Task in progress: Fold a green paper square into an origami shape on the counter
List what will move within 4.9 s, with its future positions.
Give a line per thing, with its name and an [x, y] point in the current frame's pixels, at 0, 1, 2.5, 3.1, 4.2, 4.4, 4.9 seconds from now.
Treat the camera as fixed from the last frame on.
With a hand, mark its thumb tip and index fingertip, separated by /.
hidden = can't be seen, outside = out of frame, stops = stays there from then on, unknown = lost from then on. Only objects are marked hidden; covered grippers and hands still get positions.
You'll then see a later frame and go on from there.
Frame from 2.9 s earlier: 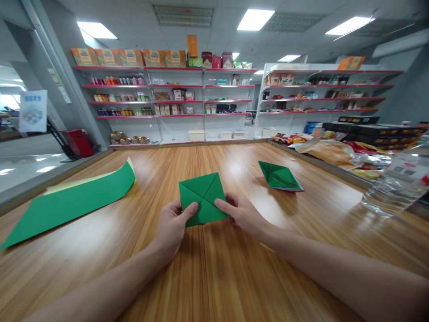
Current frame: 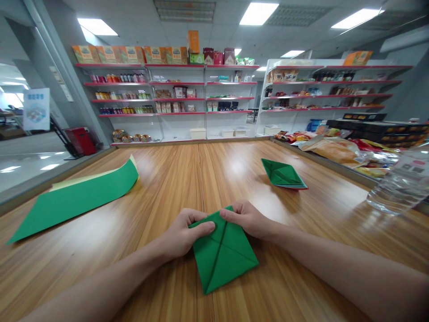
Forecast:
folded green origami paper: [222, 245] [218, 249] [222, 240] [211, 196] [212, 194] [211, 193] [208, 192]
left hand: [217, 225]/[212, 242] [215, 228]/[210, 241] [217, 218]/[216, 238] [203, 196]/[205, 211] [208, 204]/[210, 205] [208, 204]/[211, 205] [204, 200]/[207, 204]
right hand: [222, 209]/[238, 227] [221, 212]/[237, 223] [218, 231]/[214, 229] [225, 195]/[219, 204] [219, 204]/[221, 210] [218, 206]/[218, 206] [218, 203]/[226, 216]

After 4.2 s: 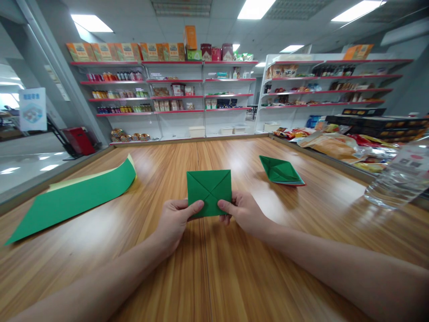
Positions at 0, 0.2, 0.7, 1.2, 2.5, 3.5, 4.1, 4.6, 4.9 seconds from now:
folded green origami paper: [209, 192] [208, 191] [205, 190] [206, 189] [220, 191] [209, 187] [206, 195] stops
left hand: [204, 202]/[207, 203] [205, 202]/[207, 203] [200, 198]/[204, 202] [199, 195]/[204, 201] [211, 214]/[219, 217] [213, 211]/[218, 204] [213, 218]/[216, 215] [217, 213]/[219, 212] [222, 215]/[224, 225]
right hand: [216, 201]/[218, 208] [215, 204]/[215, 203] [215, 201]/[223, 213] [216, 202]/[221, 215] [220, 203]/[224, 209] [216, 202]/[218, 210] [217, 224]/[214, 219] [215, 205]/[215, 194] [214, 206]/[214, 204]

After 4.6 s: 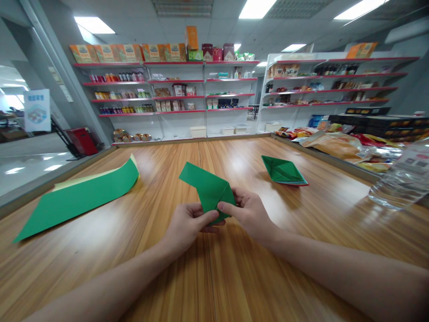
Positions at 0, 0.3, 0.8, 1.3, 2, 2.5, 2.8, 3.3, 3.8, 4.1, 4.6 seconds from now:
folded green origami paper: [211, 191] [210, 191] [210, 199] [208, 191] [213, 193] [215, 176] [208, 184] [210, 197] [211, 210] [213, 218] [212, 211]
left hand: [220, 212]/[223, 211] [225, 215]/[228, 224] [227, 221]/[230, 222] [218, 208]/[215, 225] [217, 211]/[212, 230] [215, 204]/[212, 200] [217, 209]/[214, 193] [211, 207]/[205, 193] [212, 215]/[204, 205] [213, 220]/[207, 209] [208, 217]/[204, 203]
right hand: [219, 204]/[218, 194] [218, 205]/[217, 203] [219, 201]/[221, 211] [219, 203]/[230, 227] [220, 201]/[224, 217] [220, 206]/[218, 209] [216, 217]/[213, 220] [228, 193]/[238, 206] [228, 215]/[212, 212] [226, 227]/[214, 227] [225, 225]/[217, 230]

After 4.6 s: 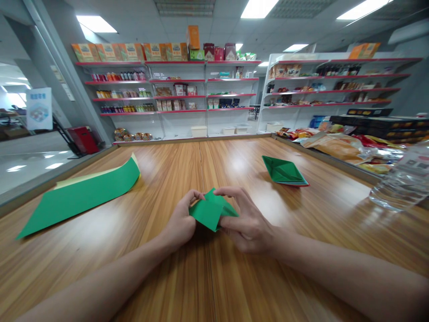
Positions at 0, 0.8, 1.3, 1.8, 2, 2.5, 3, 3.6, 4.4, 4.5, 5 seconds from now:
folded green origami paper: [212, 210] [212, 218] [212, 216] [218, 197] [224, 192] [219, 198] [221, 196] [209, 208] [210, 219] [211, 218] [215, 205]
left hand: [208, 216]/[204, 203] [212, 218]/[205, 205] [200, 217]/[209, 190] [202, 193]/[210, 191] [216, 209]/[215, 202] [207, 197]/[206, 213] [213, 205]/[213, 206] [203, 207]/[210, 198] [213, 217]/[216, 191] [217, 233]/[223, 205] [218, 226]/[224, 204]
right hand: [226, 224]/[218, 229] [226, 230]/[215, 236] [225, 221]/[204, 216] [226, 202]/[214, 194] [231, 186]/[224, 191] [222, 202]/[216, 198] [221, 204]/[218, 198] [222, 224]/[203, 224] [217, 237]/[209, 236] [215, 240]/[210, 235] [218, 216]/[217, 213]

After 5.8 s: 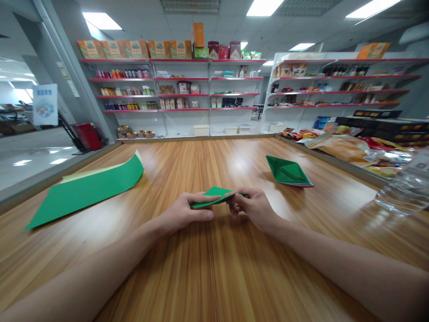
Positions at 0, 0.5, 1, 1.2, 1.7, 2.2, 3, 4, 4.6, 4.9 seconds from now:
folded green origami paper: [216, 197] [214, 205] [209, 210] [208, 206] [208, 206] [210, 202] [210, 212] stops
left hand: [215, 217]/[223, 199] [221, 225]/[232, 207] [218, 211]/[219, 218] [217, 206]/[216, 216] [217, 203]/[222, 207] [220, 207]/[221, 211] [218, 203]/[221, 214] [220, 205]/[226, 214] stops
right hand: [229, 197]/[227, 201] [223, 219]/[220, 216] [223, 211]/[227, 221] [225, 204]/[225, 211] [225, 201]/[223, 202] [226, 201]/[226, 208] [227, 199]/[227, 212] [234, 191]/[230, 213] [228, 203]/[230, 216] [234, 195]/[232, 217]

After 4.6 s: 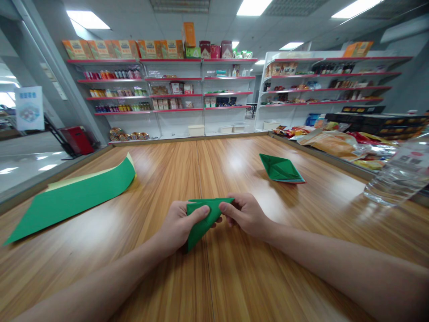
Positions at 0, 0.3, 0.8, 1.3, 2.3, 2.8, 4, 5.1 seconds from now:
folded green origami paper: [203, 216] [203, 217] [202, 215] [202, 216] [203, 217] [203, 218] [198, 213] [198, 207]
left hand: [212, 208]/[219, 215] [212, 209]/[218, 217] [211, 207]/[218, 212] [211, 207]/[218, 215] [213, 208]/[218, 218] [214, 210]/[218, 221] [203, 198]/[201, 211] [201, 195]/[200, 205]
right hand: [221, 205]/[223, 217] [226, 197]/[225, 219] [221, 205]/[225, 213] [229, 191]/[232, 216] [227, 194]/[229, 222] [227, 197]/[229, 223] unknown

